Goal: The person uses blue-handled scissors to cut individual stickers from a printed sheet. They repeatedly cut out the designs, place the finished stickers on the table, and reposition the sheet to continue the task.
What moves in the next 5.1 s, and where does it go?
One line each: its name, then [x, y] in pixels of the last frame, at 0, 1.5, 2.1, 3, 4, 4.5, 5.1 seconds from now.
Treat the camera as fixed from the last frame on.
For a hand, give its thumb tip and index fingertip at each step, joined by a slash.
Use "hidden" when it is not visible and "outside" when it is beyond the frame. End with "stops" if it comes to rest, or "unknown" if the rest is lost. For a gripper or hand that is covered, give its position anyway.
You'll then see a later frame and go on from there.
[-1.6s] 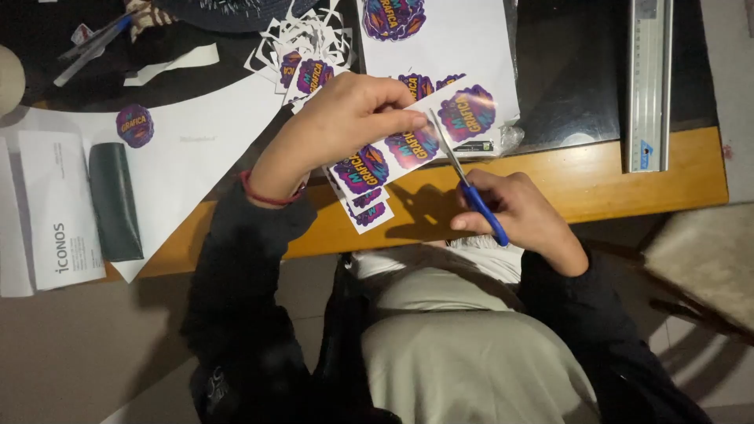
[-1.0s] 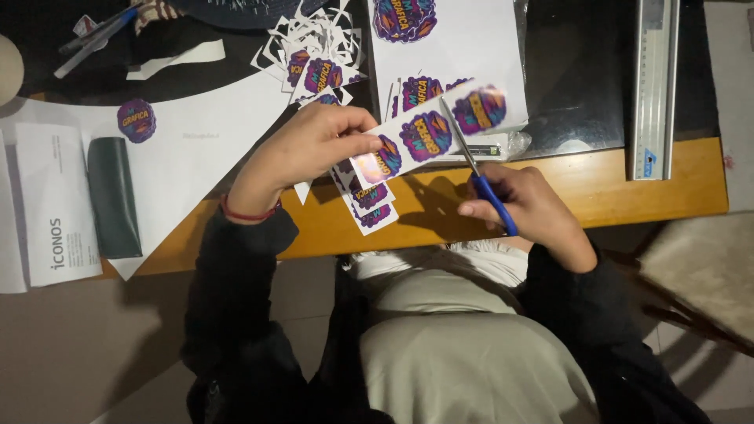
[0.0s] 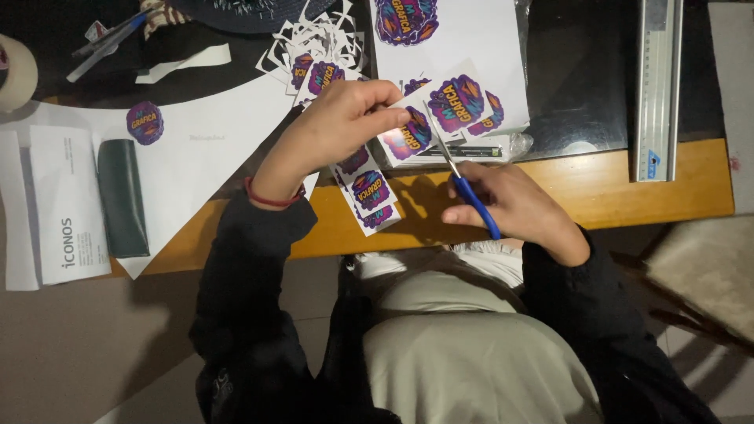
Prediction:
blue-handled scissors: [459, 179] [476, 182] [470, 188] [473, 182] [485, 154] [466, 183] [474, 180]
short strip of purple stickers: [408, 131] [420, 114] [420, 114] hidden hidden hidden hidden
short strip of purple stickers: [360, 172] [347, 170] [350, 179] [419, 113] [411, 124] [421, 115] [432, 103]
left hand: [406, 115]/[385, 131] [331, 158]/[348, 133] [325, 161]/[318, 159] [401, 103]/[361, 123] [402, 107]/[407, 122] [427, 87]/[395, 114] [412, 112]/[405, 128]
right hand: [442, 218]/[459, 203] [456, 214]/[470, 211] [452, 223]/[466, 219] [455, 219]/[461, 201] [459, 184]/[475, 186] [449, 220]/[464, 208] [453, 215]/[465, 202]

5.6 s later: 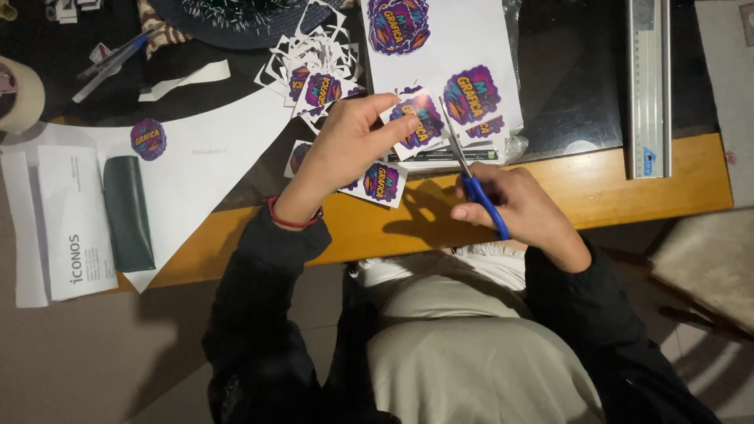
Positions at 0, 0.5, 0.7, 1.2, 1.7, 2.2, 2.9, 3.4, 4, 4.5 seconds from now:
blue-handled scissors: [469, 178] [467, 172] [466, 160] [487, 166] [484, 181] [479, 188] [490, 191] [462, 169] [464, 167] [465, 164]
short strip of purple stickers: [429, 115] [422, 131] [423, 132] [420, 111] [420, 111] [420, 111] hidden hidden hidden hidden
short strip of purple stickers: [349, 175] [349, 175] [349, 175] [349, 175] [333, 196] [342, 198] [386, 109] [399, 92] [402, 94] [406, 92]
left hand: [411, 120]/[412, 131] [417, 130]/[423, 139] [417, 134]/[425, 139] [383, 113]/[360, 102] [341, 175]/[335, 170] [333, 199]/[333, 180] [388, 95]/[405, 64] [409, 92]/[426, 60] [420, 99]/[436, 66] [421, 100]/[438, 61]
right hand: [450, 214]/[460, 200] [447, 209]/[463, 202] [447, 194]/[465, 193] [469, 193]/[478, 192] [465, 214]/[478, 210] [464, 225]/[471, 214] [478, 233]/[478, 210] [440, 205]/[454, 190] [443, 200]/[452, 184] [444, 194]/[464, 196]

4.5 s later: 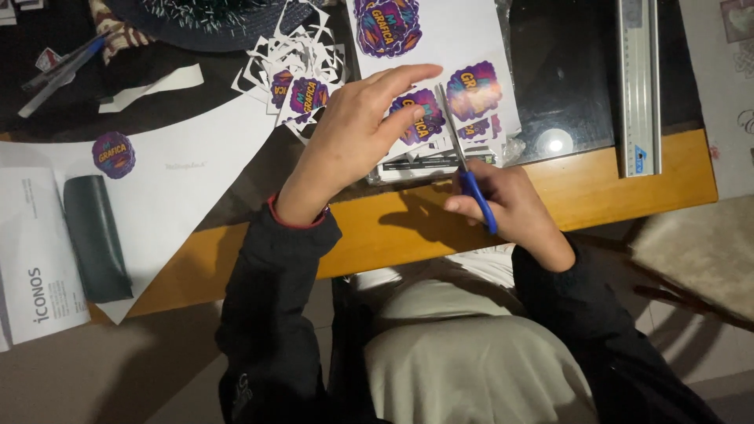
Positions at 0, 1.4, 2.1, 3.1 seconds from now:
blue-handled scissors: [465, 172] [517, 168] [475, 177] [491, 151]
short strip of purple stickers: [422, 113] [422, 88] [426, 116] [415, 123]
left hand: [420, 108]/[437, 67] [397, 82]/[406, 86] [410, 106]/[421, 110] [424, 112]/[419, 99]
right hand: [445, 203]/[464, 204] [493, 197]/[493, 182] [454, 212]/[464, 196] [471, 177]/[479, 181]

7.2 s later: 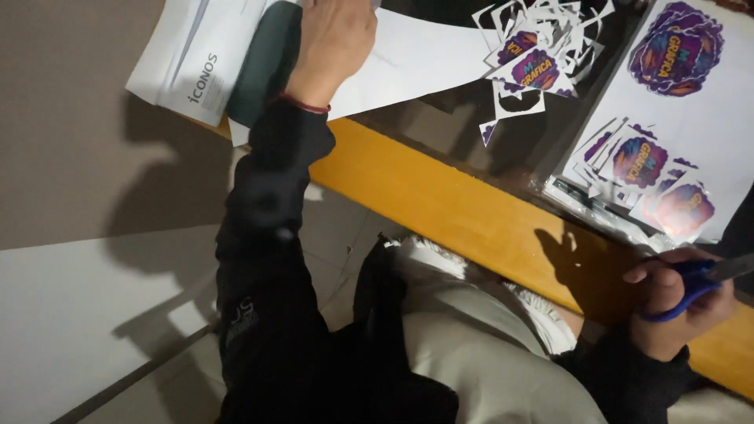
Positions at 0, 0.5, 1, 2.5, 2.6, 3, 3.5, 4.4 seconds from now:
blue-handled scissors: [702, 276] [706, 276] [702, 273] [702, 274] [700, 275] [687, 280] stops
round purple cut-out sticker: hidden hidden outside hidden hidden [204, 33] [208, 33] [204, 37]
dark green case: [262, 59] [262, 59] [262, 59] [262, 59] [262, 59] [262, 59] [262, 59] [291, 34]
right hand: [669, 264]/[669, 260] [664, 259]/[647, 275] [656, 267]/[667, 261] [659, 260]/[663, 259] [658, 265]/[664, 259] [646, 267]/[654, 264] [648, 264]/[647, 259] [644, 261]/[647, 262]

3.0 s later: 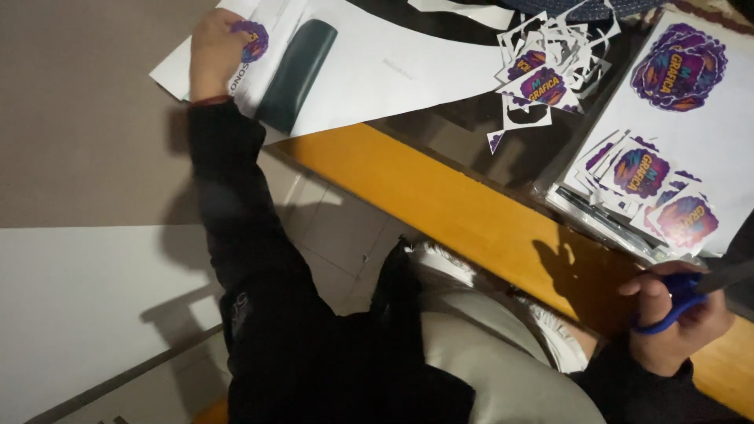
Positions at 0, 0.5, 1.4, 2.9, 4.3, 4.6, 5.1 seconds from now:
blue-handled scissors: [697, 286] [697, 284] [698, 280] [673, 288] [402, 196] [387, 183] [379, 184]
dark green case: [296, 75] [296, 75] [322, 35] hidden hidden hidden hidden
large curved sticker sheet: [365, 80] [365, 80] [365, 80] [342, 72] [308, 125] [310, 112] [279, 111]
left hand: [244, 33]/[243, 21] [231, 26]/[239, 25] [312, 55]/[306, 41] [426, 118]/[425, 63] [302, 163]/[326, 142] [273, 154]/[293, 132] [275, 113]/[289, 103]
right hand: [654, 271]/[665, 270] [655, 266]/[656, 265] [652, 264]/[658, 268] [615, 283]/[626, 279] [406, 219]/[412, 173] [400, 193]/[395, 156] [401, 153]/[386, 157]

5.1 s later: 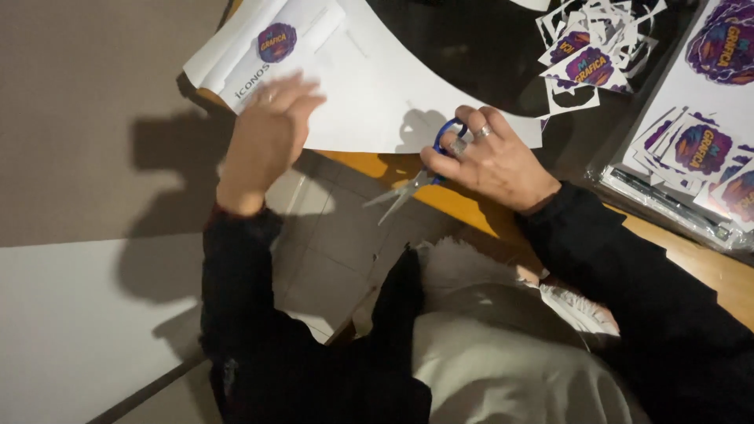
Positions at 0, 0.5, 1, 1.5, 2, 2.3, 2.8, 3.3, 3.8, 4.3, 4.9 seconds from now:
blue-handled scissors: [424, 177] [449, 218] [540, 295] outside outside outside [669, 290] [647, 267] [623, 234] [651, 275] [634, 274]
large curved sticker sheet: [365, 100] [365, 108] [400, 156] [527, 98] [548, 122] [476, 123] [445, 156] [437, 175] [397, 140] [459, 190] [458, 204]
folded white ICONOS papers: [259, 53] [262, 46] [275, 41] [364, 71] stops
left hand: [309, 108]/[323, 97] [317, 49]/[347, 23] [331, 64]/[343, 15] [417, 137]/[432, 97] [449, 118]/[443, 78] [414, 126]/[410, 66] [382, 163]/[388, 112] [382, 192]/[378, 147] [366, 164]/[344, 110] [437, 191]/[427, 164] [441, 211]/[433, 196]
right hand: [446, 144]/[433, 148] [488, 176]/[458, 190] [554, 258]/[547, 259] outside outside outside [626, 312]/[637, 290] [605, 285]/[614, 263] [592, 264]/[594, 237] [615, 290]/[620, 277] [600, 286]/[606, 286]

